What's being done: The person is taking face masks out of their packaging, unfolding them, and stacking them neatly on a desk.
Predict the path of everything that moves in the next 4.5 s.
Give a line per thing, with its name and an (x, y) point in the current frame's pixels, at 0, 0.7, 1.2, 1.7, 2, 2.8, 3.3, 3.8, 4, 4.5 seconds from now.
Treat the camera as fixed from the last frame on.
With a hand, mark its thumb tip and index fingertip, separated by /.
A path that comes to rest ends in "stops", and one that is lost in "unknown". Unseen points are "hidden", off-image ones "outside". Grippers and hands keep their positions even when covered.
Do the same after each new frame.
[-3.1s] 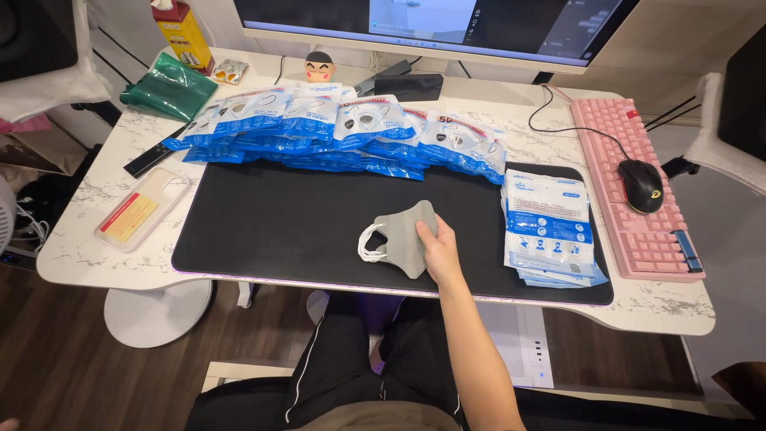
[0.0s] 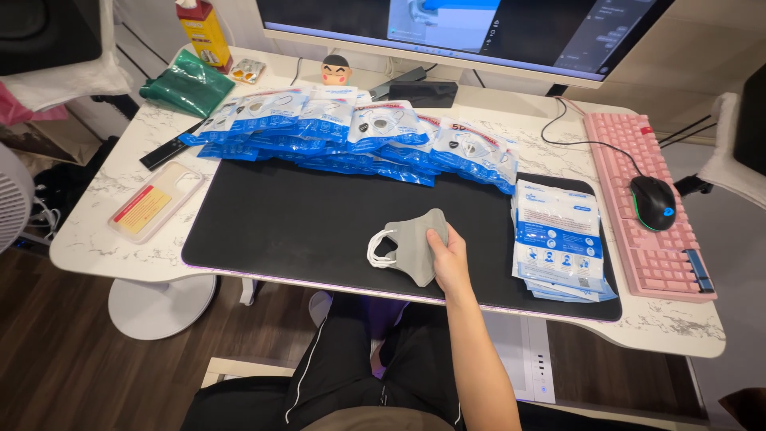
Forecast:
large stack of gray face masks: hidden hidden (180, 321) (279, 198) (234, 227) (268, 227) (272, 223) (271, 214) (272, 222) (272, 222)

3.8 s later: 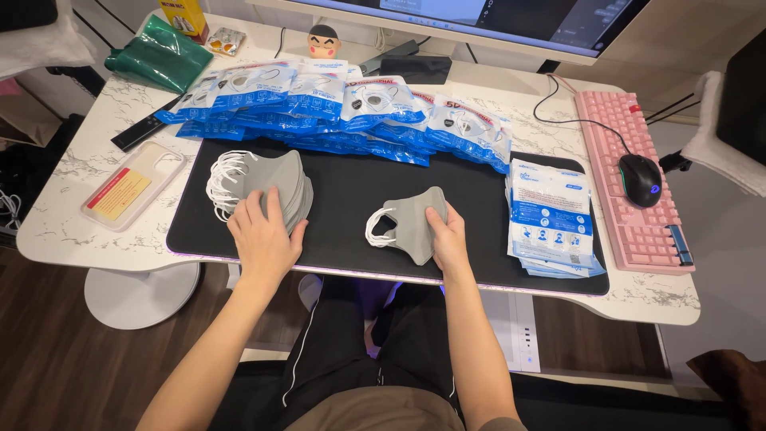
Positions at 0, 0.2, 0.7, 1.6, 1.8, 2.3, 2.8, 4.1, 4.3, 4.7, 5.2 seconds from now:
small bunch of gray face masks: (412, 224) (413, 224) (411, 224) (410, 225) (427, 232) (423, 229) (422, 228) (412, 223) stops
large stack of gray face masks: (266, 192) (273, 207) stops
gray folded face mask: hidden (265, 183) (268, 185) (353, 208) (404, 222) (421, 227) (421, 226) hidden hidden hidden hidden
left hand: (301, 221)/(274, 191) (277, 202)/(260, 179) (275, 175)/(274, 159) (355, 174)/(353, 173) (411, 196)/(410, 182) (425, 198)/(421, 186) (428, 199)/(421, 196) (252, 143)/(253, 140) (259, 152)/(258, 149) (317, 176)/(286, 150) (276, 168)/(265, 143)

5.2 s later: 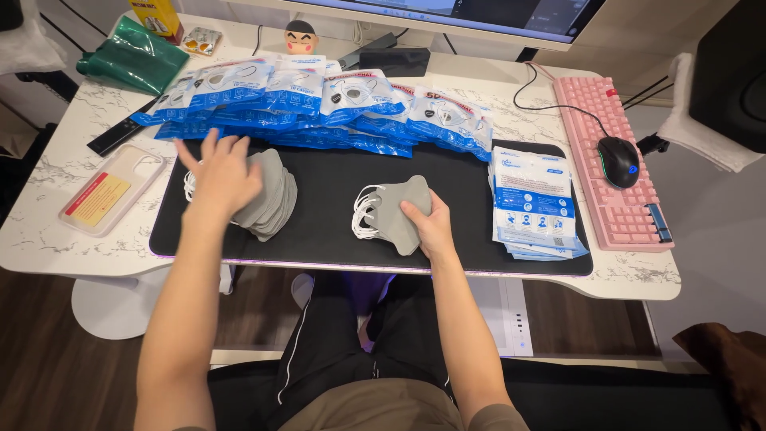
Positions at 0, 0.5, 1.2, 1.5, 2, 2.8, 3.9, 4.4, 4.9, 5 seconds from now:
gray folded face mask: (250, 186) (247, 179) (313, 189) (398, 214) (404, 215) (401, 214) hidden hidden hidden hidden
gray folded face mask: hidden hidden hidden hidden hidden hidden (251, 185) (373, 203) (408, 212) (408, 212)
left hand: (259, 164)/(247, 140) (233, 153)/(230, 149) (303, 153)/(303, 155) (404, 186)/(404, 184) (411, 186)/(403, 187) (400, 187)/(399, 177) (252, 159)/(246, 163) (369, 178)/(366, 169) (411, 187)/(407, 181) (411, 188)/(407, 182)
right hand: (396, 198)/(406, 195) (401, 197)/(406, 194) (404, 196)/(407, 192) (410, 195)/(408, 194) (406, 203)/(408, 194) (405, 197)/(405, 192) (405, 195)/(406, 191) (407, 196)/(407, 191) (434, 184)/(411, 190) (423, 188)/(410, 191)

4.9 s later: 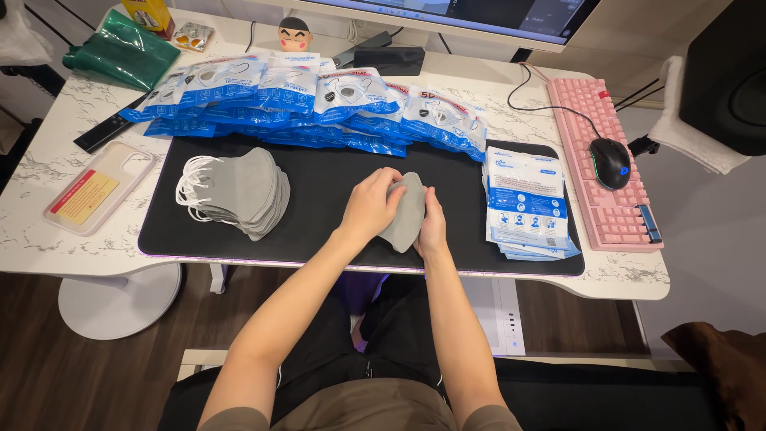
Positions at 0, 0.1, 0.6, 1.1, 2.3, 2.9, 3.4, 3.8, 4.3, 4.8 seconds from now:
small bunch of gray face masks: (401, 214) (400, 214) (391, 206) (393, 209) (403, 218) (397, 218) (411, 216) (432, 215) (423, 233) (421, 226)
blue and white mask pouch: (527, 199) (527, 199) (527, 199) (528, 202) (366, 184) (354, 185) (370, 162) (286, 119) (390, 192) (373, 191)
left hand: (404, 187)/(400, 181) (404, 187)/(400, 182) (488, 205)/(492, 194) (510, 236)/(509, 234) (396, 219)/(389, 194) (371, 215)/(376, 192) (327, 197)/(334, 204) (297, 186)/(295, 165) (390, 236)/(394, 225) (395, 226)/(394, 227)
right hand: (427, 184)/(404, 189) (416, 188)/(403, 191) (395, 194)/(421, 181) (400, 195)/(403, 191) (394, 194)/(398, 185) (393, 213)/(398, 195) (415, 214)/(419, 198) (434, 217)/(441, 204) (415, 218)/(419, 211) (417, 222)/(420, 215)

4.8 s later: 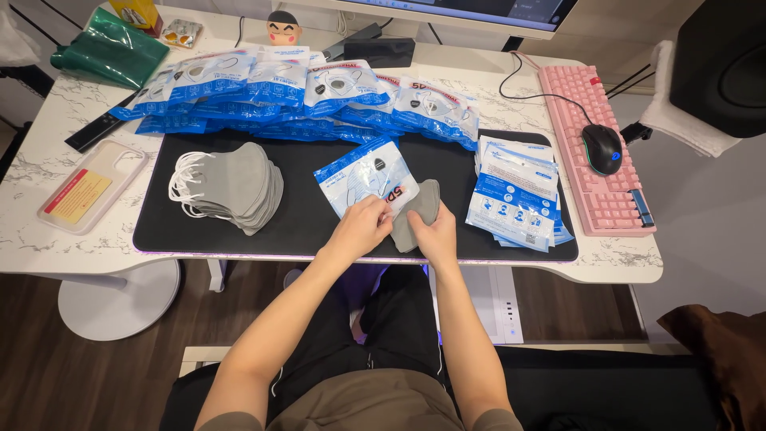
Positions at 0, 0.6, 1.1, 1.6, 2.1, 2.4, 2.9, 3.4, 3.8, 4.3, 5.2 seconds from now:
small bunch of gray face masks: (414, 215) (409, 217) (412, 213) (423, 207) (391, 216) (395, 217) (410, 210) (410, 207) hidden hidden hidden
blue and white mask pouch: (365, 182) (365, 181) (364, 187) (335, 184) (357, 197) (348, 197) (355, 194) (354, 200) (373, 198) (381, 202) (370, 227)
left hand: (389, 217)/(387, 218) (382, 214)/(381, 209) (364, 205)/(366, 201) (363, 209)/(368, 205) (377, 227)/(379, 213) (383, 229)/(390, 188) (386, 217)/(398, 182) (395, 218)/(403, 188) (400, 226)/(413, 199) (412, 251)/(424, 210) (357, 201)/(356, 204)
right hand: (409, 212)/(412, 204) (409, 216)/(418, 202) (411, 219)/(420, 206) (426, 211)/(430, 196) (380, 215)/(386, 211) (397, 220)/(407, 218) (387, 203)/(395, 209) (383, 204)/(397, 203) (385, 206)/(394, 205) (397, 204)/(398, 199) (390, 195)/(394, 195)

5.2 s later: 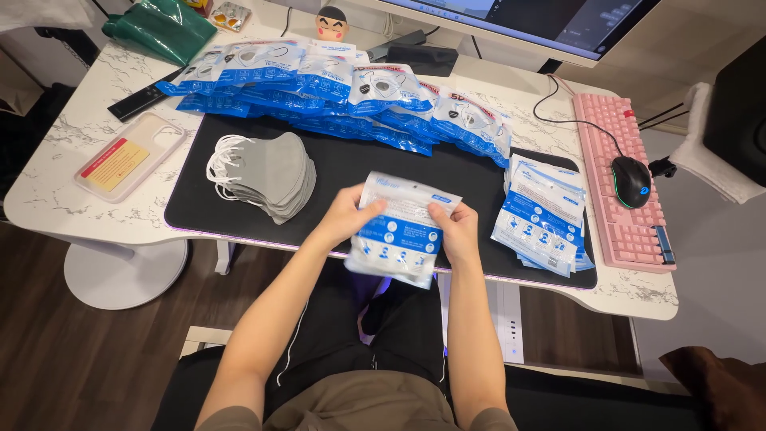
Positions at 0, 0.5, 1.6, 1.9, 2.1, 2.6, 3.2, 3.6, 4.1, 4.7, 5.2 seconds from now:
blue and white mask pouch: (401, 230) (399, 232) (388, 243) (389, 245) (388, 244) (391, 248) (390, 243) (427, 202) (306, 47) (301, 60) (297, 58)
left hand: (392, 203)/(390, 205) (381, 186)/(384, 192) (386, 197)/(389, 200) (387, 199)/(391, 201) (387, 197)/(390, 198) (385, 200)/(384, 205) (384, 196)/(383, 203) (408, 223)/(403, 204) (324, 66)/(320, 29) (305, 95)/(300, 66) (284, 156)/(267, 131)
right hand: (425, 201)/(428, 201) (431, 195)/(430, 194) (418, 214)/(419, 216) (406, 208)/(408, 211) (405, 206)/(406, 210) (386, 202)/(390, 208) (421, 217)/(420, 219) (478, 205)/(482, 196) (603, 229)/(610, 214) (603, 230)/(610, 212) (602, 229)/(611, 207)

